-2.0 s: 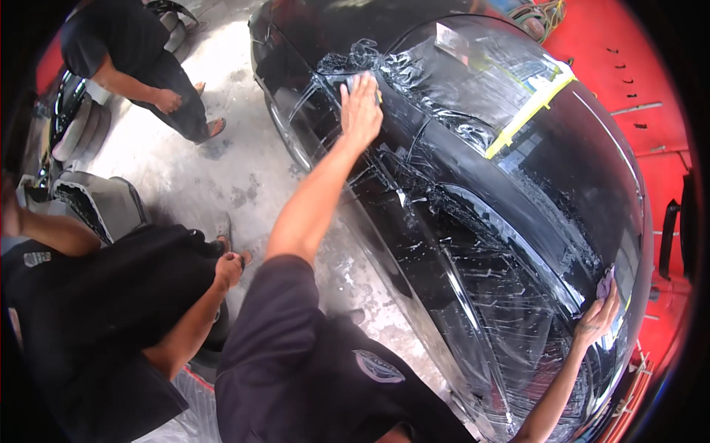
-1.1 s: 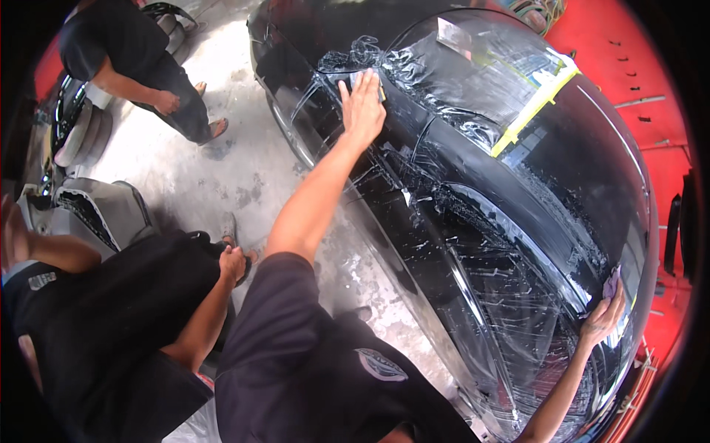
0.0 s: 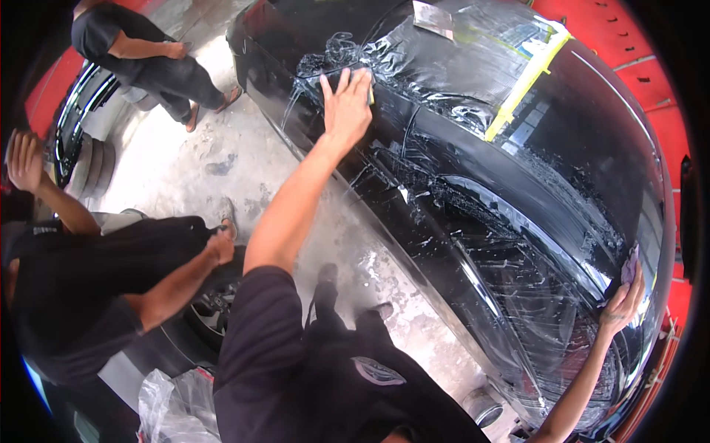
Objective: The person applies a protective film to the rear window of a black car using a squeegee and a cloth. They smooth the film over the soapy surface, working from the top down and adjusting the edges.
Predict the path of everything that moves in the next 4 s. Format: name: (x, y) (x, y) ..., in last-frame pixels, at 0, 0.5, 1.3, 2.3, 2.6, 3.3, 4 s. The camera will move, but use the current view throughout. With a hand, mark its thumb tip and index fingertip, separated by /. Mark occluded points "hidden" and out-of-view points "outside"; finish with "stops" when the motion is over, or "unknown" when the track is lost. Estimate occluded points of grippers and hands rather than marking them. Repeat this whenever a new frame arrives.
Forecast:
small gray and yellow squeegee pad: (358, 86) (352, 85) (343, 81) (343, 83) (340, 87) (345, 99) (373, 108)
left hand: (364, 95)/(367, 73) (363, 92)/(358, 75) (356, 94)/(352, 74) (355, 90)/(348, 71) (358, 96)/(349, 80) (360, 105)/(349, 89) (376, 118)/(369, 98)

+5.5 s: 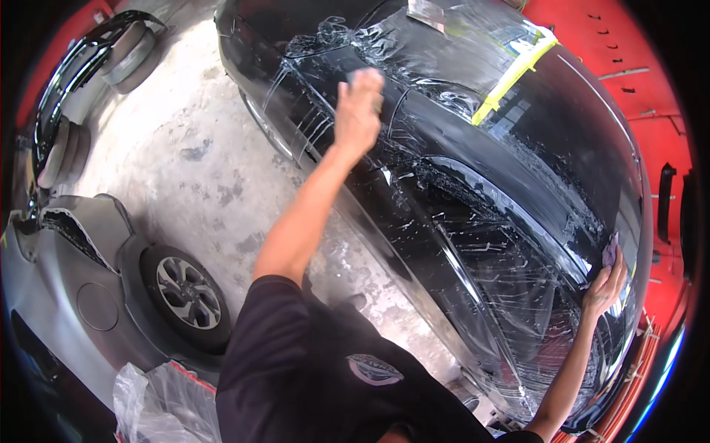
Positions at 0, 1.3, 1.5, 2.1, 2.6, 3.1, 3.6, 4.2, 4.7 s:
small gray and yellow squeegee pad: (368, 85) (361, 97) (334, 77) (349, 85) (361, 85) (372, 91) (296, 184) (305, 210) (397, 239)
left hand: (377, 99)/(378, 79) (374, 100)/(356, 84) (355, 87)/(340, 73) (363, 96)/(351, 76) (370, 98)/(369, 78) (388, 111)/(384, 89) (290, 178)/(294, 173) (299, 205)/(302, 203) (392, 235)/(396, 227)

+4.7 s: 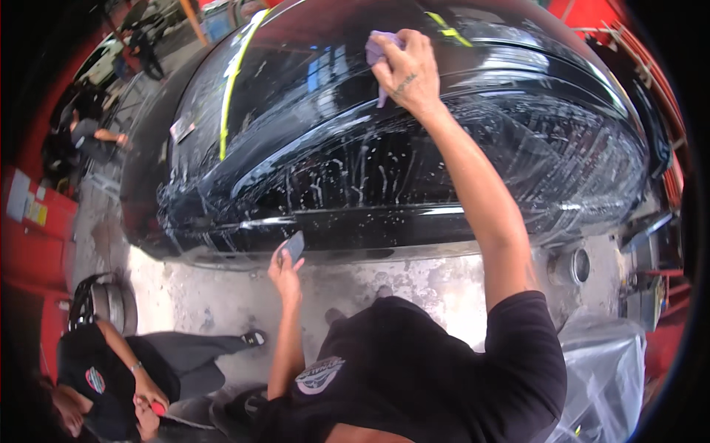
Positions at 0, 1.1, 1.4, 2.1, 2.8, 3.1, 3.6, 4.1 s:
small gray and yellow squeegee pad: (294, 247) (394, 201) (326, 119) (307, 61) stops
purple cloth: (380, 52) (379, 66) (378, 62) (471, 38) stops
left hand: (284, 250)/(287, 242) (387, 195)/(395, 189) (312, 123)/(323, 110) (302, 78)/(309, 61) stops
right hand: (383, 60)/(377, 39) (411, 56)/(399, 32) (386, 54)/(385, 25) (462, 33)/(467, 23) stops

